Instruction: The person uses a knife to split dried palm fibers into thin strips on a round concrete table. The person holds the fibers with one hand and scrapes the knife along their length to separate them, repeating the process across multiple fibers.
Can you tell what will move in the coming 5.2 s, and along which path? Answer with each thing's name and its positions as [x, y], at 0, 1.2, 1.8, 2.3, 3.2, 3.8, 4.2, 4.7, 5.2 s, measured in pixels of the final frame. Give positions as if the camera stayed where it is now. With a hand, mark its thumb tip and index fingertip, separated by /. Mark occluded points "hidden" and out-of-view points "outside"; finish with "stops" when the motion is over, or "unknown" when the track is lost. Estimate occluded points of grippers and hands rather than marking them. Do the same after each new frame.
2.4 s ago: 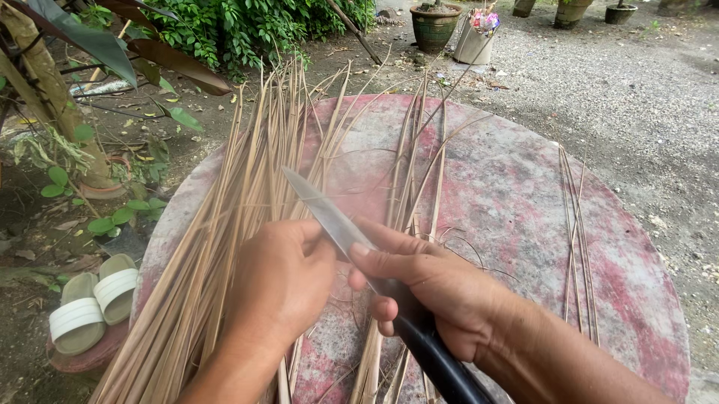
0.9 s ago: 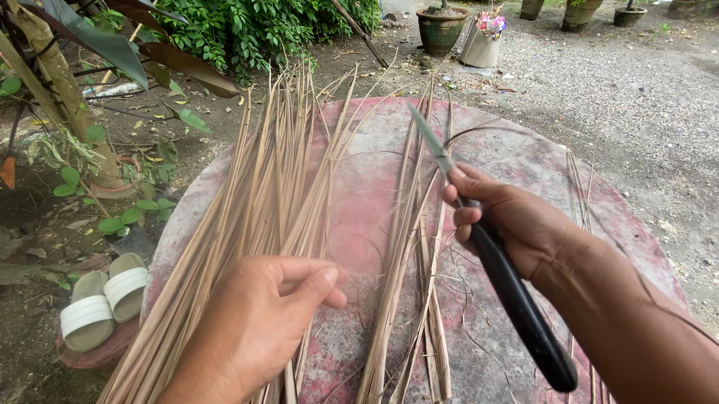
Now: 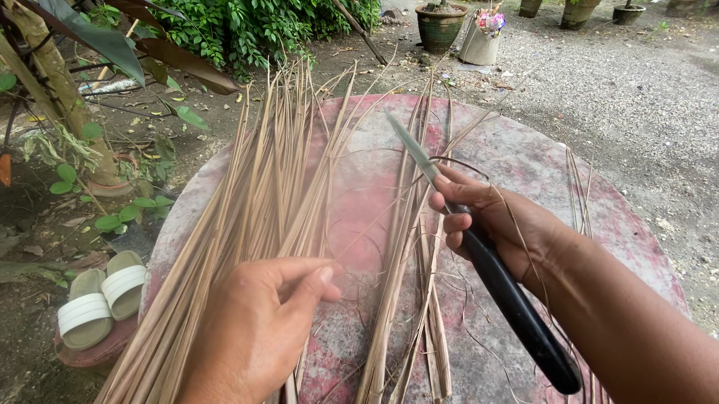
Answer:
black-handled knife: [480, 248] [489, 264] [417, 319] [479, 276] [445, 266] [494, 239] [513, 243] [425, 299] [491, 252]
thin dried palm leaf rib: [372, 226] [368, 247] [335, 267] [359, 257] [380, 203] [386, 213] [383, 227] [347, 225] [372, 220]
left hand: [326, 272]/[327, 274] [312, 300]/[322, 304] [305, 306]/[315, 303] [301, 312]/[313, 313] [372, 197]/[378, 204] [372, 241]/[375, 261] [353, 253]/[357, 261] [354, 222]/[364, 228] [353, 243]/[351, 255]
right hand: [445, 184]/[431, 170] [443, 194]/[426, 178] [372, 278]/[363, 258] [434, 209]/[422, 193] [401, 209]/[397, 188] [457, 179]/[447, 162] [481, 179]/[470, 165] [376, 242]/[354, 211] [453, 186]/[436, 167]

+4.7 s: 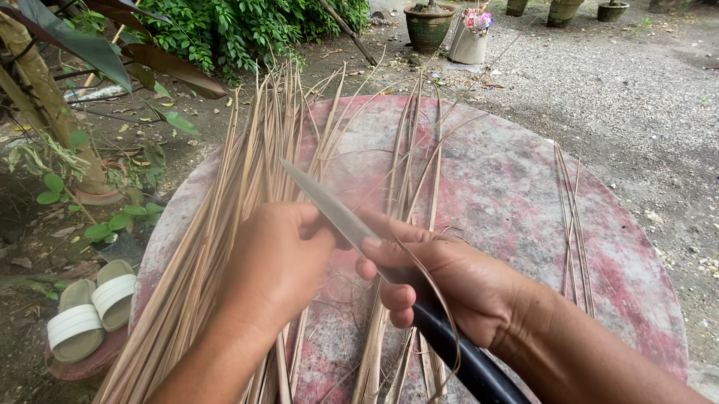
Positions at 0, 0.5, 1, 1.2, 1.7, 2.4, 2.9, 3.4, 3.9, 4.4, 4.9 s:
black-handled knife: [416, 299] [481, 250] [453, 291] [407, 318] [475, 272] [436, 261] [456, 258] [507, 224] [416, 274] [485, 226] [480, 235]
thin dried palm leaf rib: [337, 227] [363, 221] [347, 224] [317, 247] [351, 244] [370, 189] [368, 195] [355, 209] [338, 200] [338, 204] [336, 194]
left hand: [344, 224]/[354, 230] [343, 244]/[342, 256] [331, 249]/[332, 264] [327, 252]/[334, 266] [305, 279]/[316, 283] [363, 201]/[366, 210] [352, 210]/[351, 225] [330, 226]/[327, 242] [344, 202]/[338, 211] [314, 215]/[314, 214] [320, 212]/[319, 228]
right hand: [366, 244]/[344, 213] [442, 186]/[425, 167] [407, 231]/[383, 202] [369, 274]/[353, 243] [432, 210]/[414, 187] [402, 207]/[388, 171] [422, 204]/[404, 171] [480, 163]/[474, 145] [373, 226]/[349, 194] [451, 164]/[433, 142] [436, 162]/[415, 154]

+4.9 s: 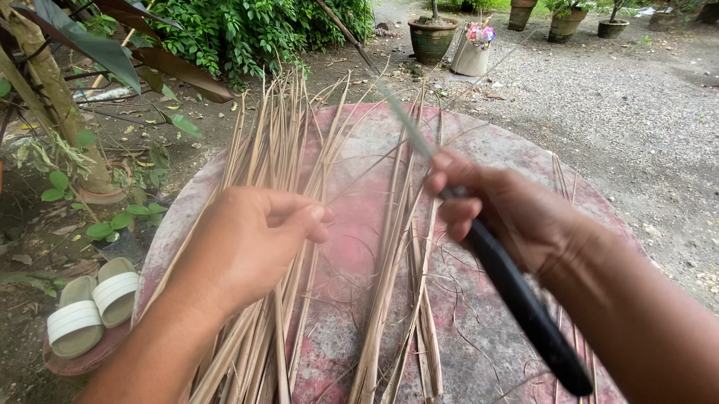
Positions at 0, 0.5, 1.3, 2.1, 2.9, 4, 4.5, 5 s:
black-handled knife: [480, 238] [447, 257] [434, 253] [483, 232] [464, 252] [463, 269] [457, 271] [438, 282]
thin dried palm leaf rib: [339, 195] [335, 199] [359, 185] [354, 201] [351, 200] [344, 222] [355, 216] [367, 199]
left hand: [323, 212]/[321, 228] [323, 212]/[326, 234] [354, 192]/[354, 205] [342, 210]/[337, 222] [340, 210]/[337, 219] [335, 233]/[331, 244] [346, 224]/[341, 237] [360, 209]/[363, 217]
right hand: [438, 165]/[417, 158] [402, 201]/[373, 171] [405, 194]/[382, 157] [456, 169]/[447, 148] [425, 189]/[409, 166] [423, 204]/[409, 179] [423, 205]/[412, 179] [398, 225]/[382, 198]

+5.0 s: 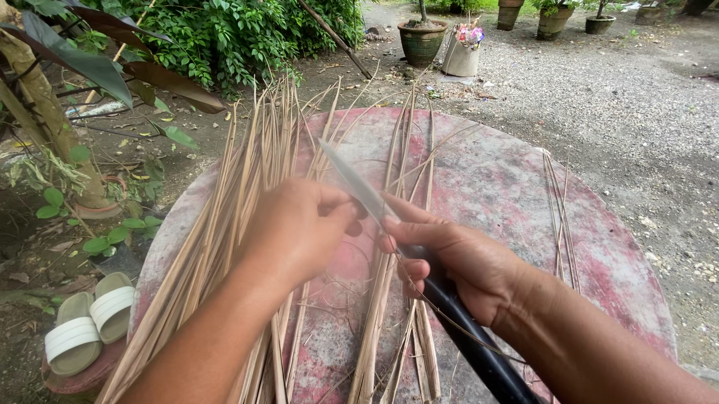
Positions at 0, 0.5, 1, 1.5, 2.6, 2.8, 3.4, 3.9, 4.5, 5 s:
black-handled knife: [433, 283] [476, 253] [477, 261] [427, 284] [413, 291] [437, 280] [498, 243] [416, 292] [502, 244] [479, 254]
thin dried palm leaf rib: [359, 203] [348, 212] [345, 214] [355, 210] [344, 211] [354, 204] [334, 220] [340, 204] [327, 211] [372, 187]
left hand: [353, 213]/[357, 221] [340, 222]/[338, 232] [338, 217]/[330, 234] [354, 216]/[350, 224] [352, 210]/[357, 208] [346, 212]/[351, 208] [325, 230]/[324, 221] [338, 204]/[339, 207] [320, 222]/[321, 210] [363, 196]/[366, 185]
right hand: [390, 228]/[375, 201] [437, 193]/[425, 169] [434, 193]/[423, 189] [388, 233]/[367, 202] [383, 240]/[365, 209] [395, 217]/[379, 189] [463, 177]/[451, 159] [386, 235]/[366, 213] [467, 173]/[457, 157] [449, 180]/[441, 155]

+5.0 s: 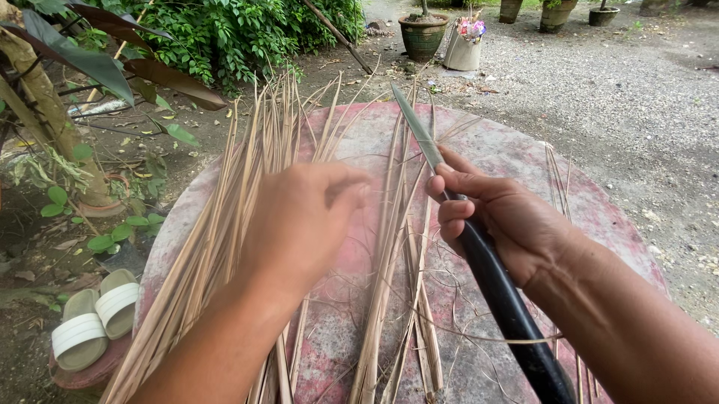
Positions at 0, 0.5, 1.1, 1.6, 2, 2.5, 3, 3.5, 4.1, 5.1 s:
black-handled knife: [480, 250] [459, 267] [487, 246] [478, 263] [511, 232] [508, 241] [520, 248] [527, 234] [460, 272] [498, 248]
thin dried palm leaf rib: [372, 184] [387, 183] [401, 180] [394, 183] [406, 185] [419, 174] [422, 189] [416, 207] [396, 195] [399, 199]
left hand: [363, 193]/[366, 182] [396, 178]/[399, 183] [400, 184]/[394, 195] [402, 184]/[401, 181] [401, 192]/[399, 187] [420, 181]/[415, 183] [420, 193]/[420, 191] [412, 208]/[416, 207] [393, 195]/[397, 197] [394, 201]/[398, 208]
right hand: [449, 176]/[441, 151] [415, 199]/[396, 173] [449, 178]/[433, 153] [435, 202]/[411, 176] [474, 164]/[455, 143] [468, 171]/[449, 148] [481, 174]/[467, 152] [513, 169]/[508, 159] [432, 212]/[396, 177] [478, 176]/[470, 161]

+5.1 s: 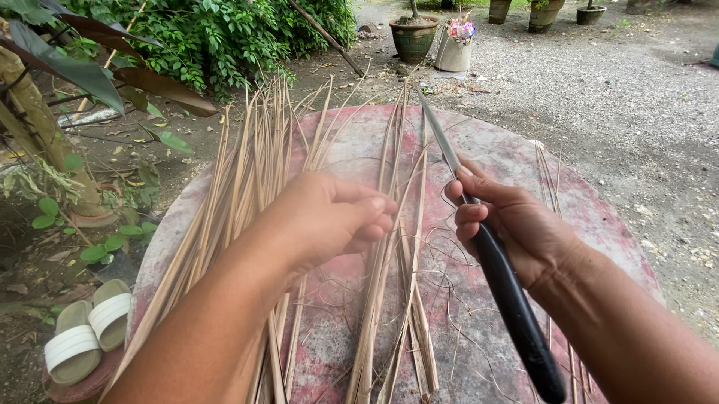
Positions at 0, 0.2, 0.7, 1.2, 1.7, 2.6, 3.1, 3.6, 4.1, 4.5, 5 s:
black-handled knife: [489, 247] [472, 267] [472, 265] [480, 278] [529, 227] [468, 275] [532, 244] [459, 291] [460, 276] [518, 225] [398, 320]
thin dried palm leaf rib: [389, 201] [376, 197] [381, 208] [376, 196] [337, 236] [354, 221] [307, 247] [325, 221] [348, 230] [284, 271] [312, 244]
left hand: [383, 203]/[388, 210] [373, 200]/[374, 203] [378, 214]/[382, 220] [378, 200]/[380, 209] [339, 240]/[334, 257] [352, 226]/[347, 234] [308, 251]/[301, 264] [323, 227]/[322, 237] [349, 238]/[346, 247] [279, 272]/[283, 284] [320, 246]/[319, 258]
right hand: [467, 177]/[459, 161] [440, 188]/[414, 177] [436, 191]/[425, 166] [441, 189]/[410, 177] [511, 155]/[500, 148] [427, 207]/[411, 185] [509, 179]/[498, 165] [430, 220]/[407, 207] [424, 210]/[406, 180] [498, 160]/[486, 149] [357, 265]/[337, 235]

